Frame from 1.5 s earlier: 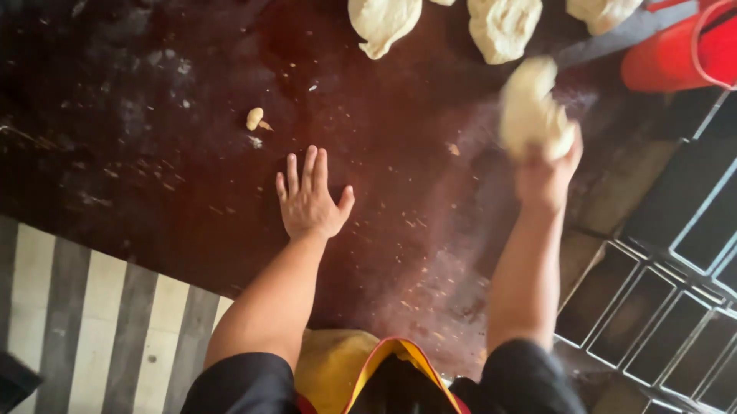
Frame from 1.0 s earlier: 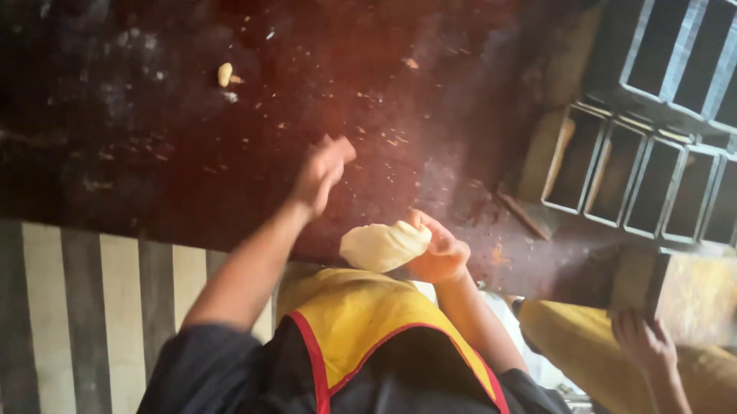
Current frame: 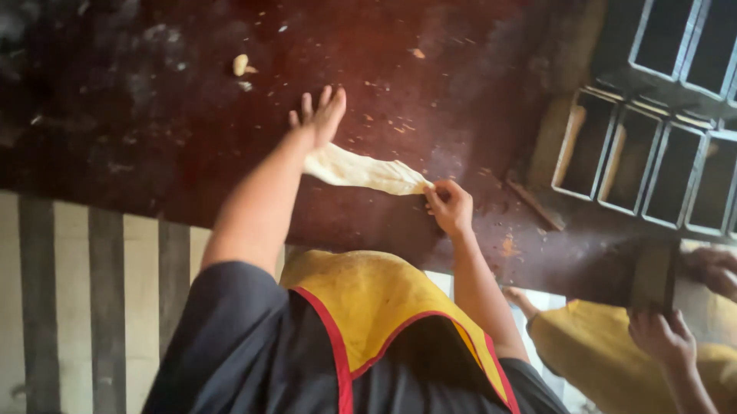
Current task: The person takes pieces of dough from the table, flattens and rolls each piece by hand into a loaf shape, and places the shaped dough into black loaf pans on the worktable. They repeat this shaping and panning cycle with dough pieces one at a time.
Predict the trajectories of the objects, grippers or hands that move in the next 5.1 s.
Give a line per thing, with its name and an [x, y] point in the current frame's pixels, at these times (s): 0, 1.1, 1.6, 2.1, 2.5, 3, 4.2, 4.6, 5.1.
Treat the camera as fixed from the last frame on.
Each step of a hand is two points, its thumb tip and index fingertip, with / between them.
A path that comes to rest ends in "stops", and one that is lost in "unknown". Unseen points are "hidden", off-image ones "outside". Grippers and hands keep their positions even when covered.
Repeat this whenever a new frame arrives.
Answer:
piece of pale dough: [363, 171] [352, 169] [335, 177] [349, 184] [342, 175] [344, 184] [352, 200] [339, 202] [343, 200]
left hand: [346, 97]/[335, 86] [310, 121]/[288, 97] [296, 176]/[285, 169] [357, 164]/[347, 131] [373, 172]/[362, 124] [334, 134]/[321, 105] [346, 181]/[331, 134] [344, 253]/[337, 202] [344, 258]/[337, 197]
right hand: [427, 190]/[430, 189] [417, 186]/[418, 182] [323, 209]/[348, 162] [334, 129]/[335, 133] [316, 154]/[323, 151] [352, 127]/[359, 111] [389, 159]/[384, 142] [345, 241]/[351, 202] [371, 224]/[364, 197]

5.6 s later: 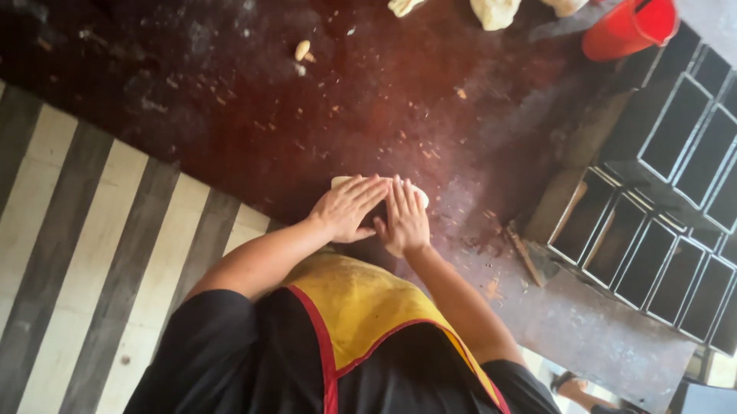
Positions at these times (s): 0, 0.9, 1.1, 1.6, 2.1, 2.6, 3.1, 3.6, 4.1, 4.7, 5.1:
piece of pale dough: [379, 192] [375, 207] [387, 166] [375, 192] [384, 173] [377, 154] [389, 200] [390, 242] [610, 370] outside outside
left hand: [371, 232]/[380, 183] [381, 216]/[384, 189] [398, 146]/[390, 109] [386, 202]/[390, 174] [387, 192]/[396, 167] [384, 106]/[367, 71] [340, 221]/[346, 193] [357, 238]/[369, 217] [604, 361]/[639, 347] outside [620, 328]/[621, 311]
right hand: [376, 221]/[391, 186] [375, 220]/[394, 190] [394, 139]/[419, 111] [372, 206]/[402, 176] [383, 186]/[409, 155] [406, 117]/[431, 96] [424, 250]/[434, 225] [415, 261]/[422, 242] [599, 393]/[618, 376] outside outside

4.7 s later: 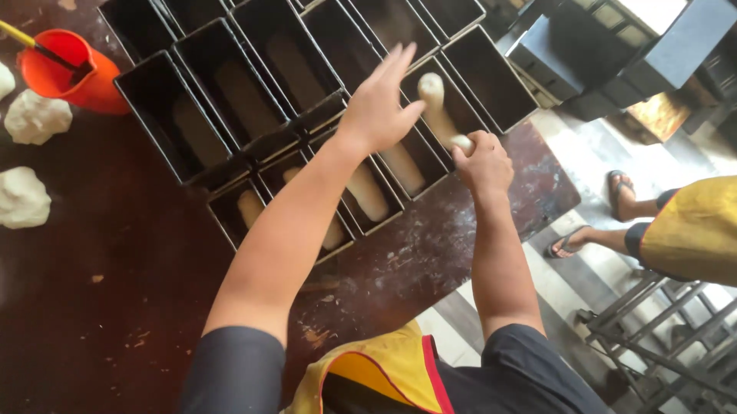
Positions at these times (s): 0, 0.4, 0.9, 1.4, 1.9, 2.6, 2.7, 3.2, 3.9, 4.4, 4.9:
piece of pale dough: [440, 117] [459, 112] [459, 112] hidden hidden hidden hidden hidden hidden hidden hidden
piece of pale dough: outside outside outside outside outside outside outside [183, 318] [190, 347] [190, 324] [176, 329]
left hand: [421, 107]/[412, 49] [233, 255]/[225, 241] [67, 396]/outside outside outside outside outside outside outside [81, 384]/[52, 358] [108, 326]/[78, 305]
right hand: [457, 147]/[470, 139] [486, 143]/[492, 128] [203, 236]/[188, 232] [63, 331]/[68, 274] outside outside outside [101, 369]/[74, 368] [139, 370]/[137, 352] [157, 332]/[162, 319] [146, 333]/[143, 331]

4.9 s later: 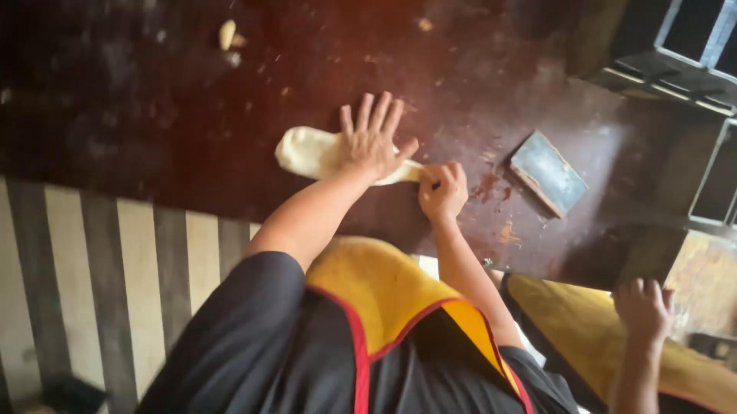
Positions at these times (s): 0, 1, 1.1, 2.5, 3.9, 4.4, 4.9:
piece of pale dough: [343, 156] [357, 158] [356, 159] [352, 164] [346, 134] [351, 174] [352, 156]
left hand: [413, 143]/[395, 99] [319, 128]/[287, 90] [318, 126]/[286, 88] [359, 156]/[349, 100] [355, 191]/[338, 134] [344, 227]/[335, 167] [348, 219]/[336, 158]
right hand: [424, 172]/[426, 169] [425, 163]/[428, 159] [419, 166]/[420, 163] [333, 137]/[349, 98] [362, 171]/[348, 134] [349, 204]/[350, 168] [358, 202]/[352, 159]

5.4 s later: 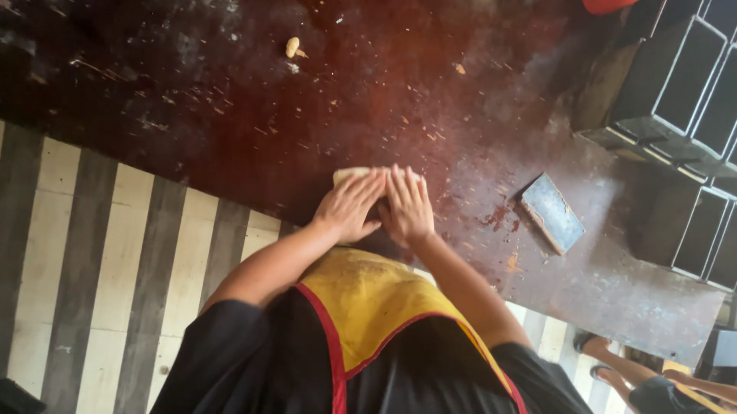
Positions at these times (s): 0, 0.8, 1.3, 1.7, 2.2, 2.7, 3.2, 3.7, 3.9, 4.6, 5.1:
piece of pale dough: [378, 181] [369, 168] [377, 177] [375, 122] [373, 149] [368, 162] [374, 134] [382, 180] [370, 186] [555, 338] outside
left hand: [376, 223]/[376, 177] [379, 141]/[372, 102] [383, 187]/[390, 161] [371, 65]/[367, 23] [372, 120]/[351, 76] [369, 187]/[372, 159] [370, 74]/[344, 38] [342, 190]/[345, 151] [340, 190]/[344, 173] [556, 346]/[572, 322] outside
right hand: [382, 208]/[390, 175] [367, 140]/[389, 107] [373, 185]/[394, 154] [382, 70]/[400, 44] [382, 132]/[403, 103] [360, 186]/[381, 150] [395, 91]/[421, 69] [423, 205]/[440, 169] [415, 206]/[403, 185] outside/[659, 394] outside

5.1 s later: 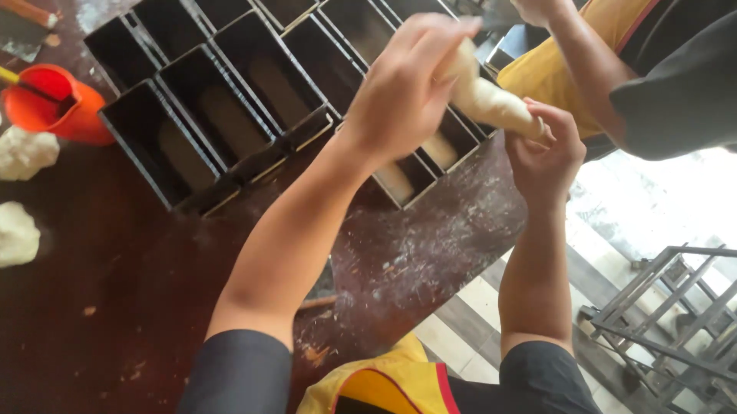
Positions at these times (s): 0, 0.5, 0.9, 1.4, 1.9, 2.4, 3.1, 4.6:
piece of pale dough: [484, 100] [457, 102] hidden hidden hidden hidden hidden hidden
piece of pale dough: [15, 235] [15, 235] [15, 235] [15, 235] [15, 235] outside [13, 331] [124, 370]
left hand: [443, 72]/[467, 24] [325, 240]/[326, 229] [188, 365]/[191, 383] outside outside outside outside outside
right hand: [508, 125]/[531, 106] [489, 126]/[485, 123] [442, 128]/[442, 124] [95, 373]/[70, 348] outside outside outside [113, 362]/[117, 354]

